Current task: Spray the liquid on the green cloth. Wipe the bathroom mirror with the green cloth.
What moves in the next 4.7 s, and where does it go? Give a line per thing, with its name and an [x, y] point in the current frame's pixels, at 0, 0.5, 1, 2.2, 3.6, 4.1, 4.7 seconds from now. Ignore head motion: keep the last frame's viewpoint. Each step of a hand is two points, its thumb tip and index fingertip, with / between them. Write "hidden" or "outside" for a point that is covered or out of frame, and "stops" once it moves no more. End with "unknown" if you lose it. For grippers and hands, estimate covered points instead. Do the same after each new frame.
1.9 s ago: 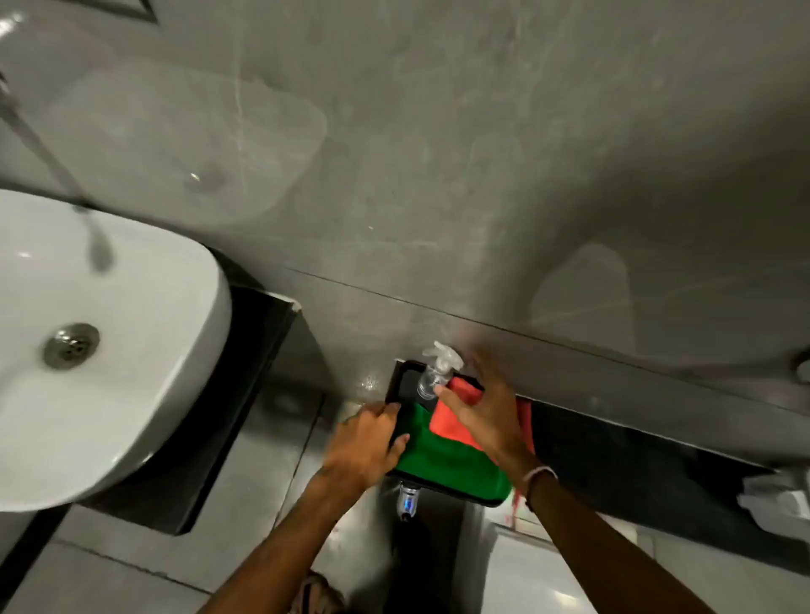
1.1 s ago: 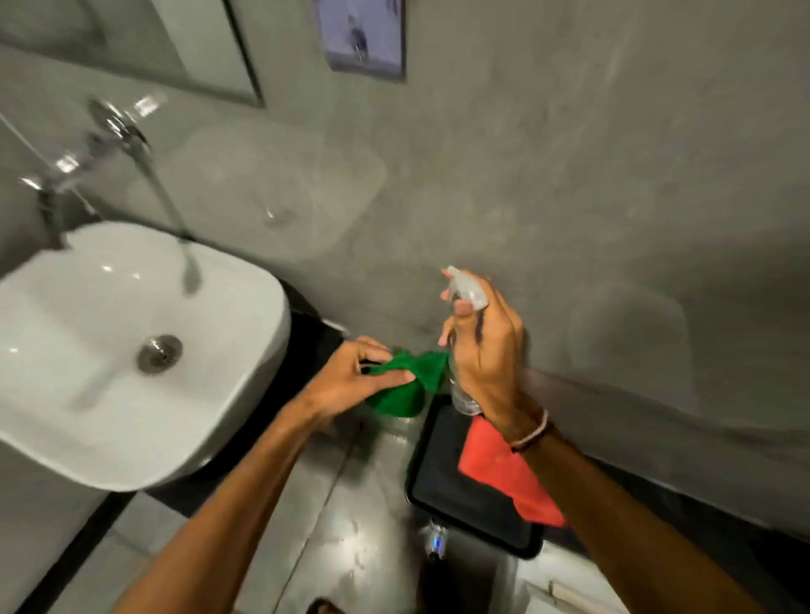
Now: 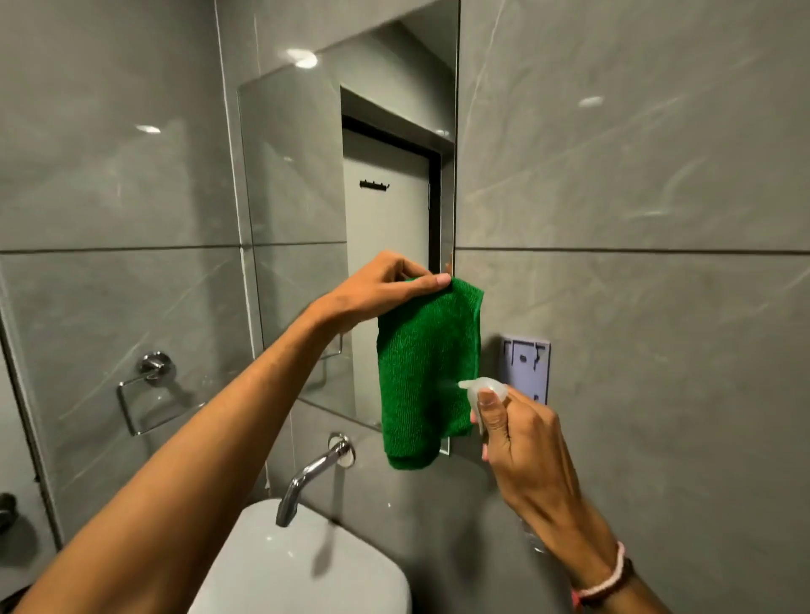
green cloth: [427, 370] [457, 494] outside [369, 155] [358, 232] [305, 221] [420, 286]
clear spray bottle: [496, 437] outside outside hidden hidden hidden hidden
left hand: [445, 279]/[448, 303] [476, 400]/[457, 430] [489, 557]/[478, 574] [330, 119]/[349, 105] [373, 203]/[344, 191] [315, 204]/[295, 186] [439, 260]/[398, 252]
right hand: [496, 384]/[465, 398] [567, 604]/[546, 597] outside [472, 161]/[488, 134] [469, 144]/[479, 74] [465, 152]/[476, 82] [491, 141]/[496, 98]

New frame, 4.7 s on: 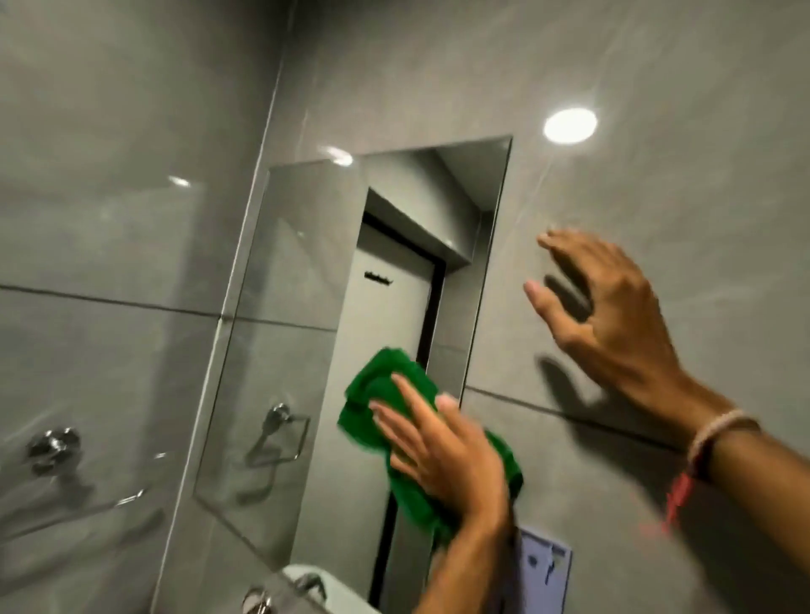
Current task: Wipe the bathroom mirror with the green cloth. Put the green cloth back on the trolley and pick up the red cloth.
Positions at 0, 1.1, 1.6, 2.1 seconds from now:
green cloth: [418, 437] outside outside hidden
left hand: [442, 398]/[396, 377] [752, 607]/[746, 540] outside unknown
right hand: [530, 288]/[539, 245] outside outside unknown

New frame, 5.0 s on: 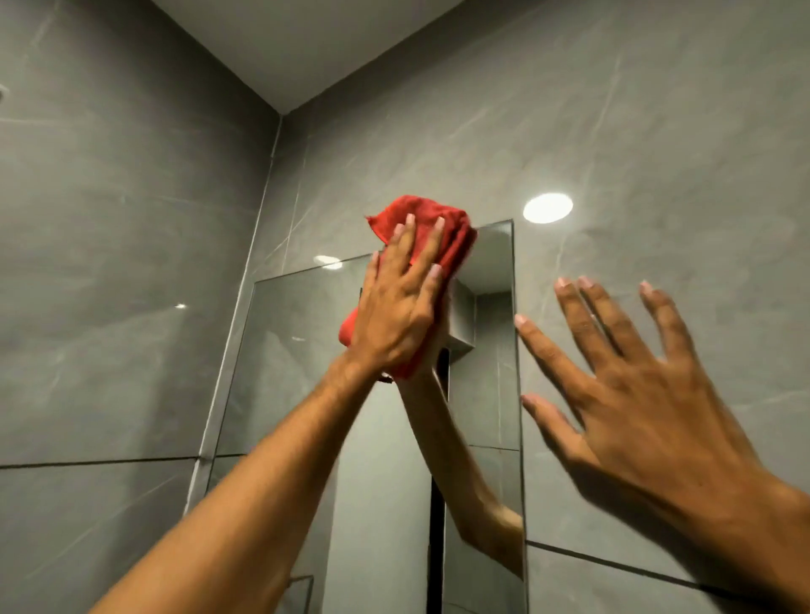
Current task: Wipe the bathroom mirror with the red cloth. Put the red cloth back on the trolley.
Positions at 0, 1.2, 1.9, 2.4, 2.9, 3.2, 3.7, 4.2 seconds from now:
red cloth: [411, 272] [449, 289] [449, 418] [448, 533] [624, 215] outside outside hidden
left hand: [430, 265]/[433, 219] [511, 286]/[482, 226] unknown
right hand: [531, 397]/[538, 313] [547, 396]/[550, 297] unknown

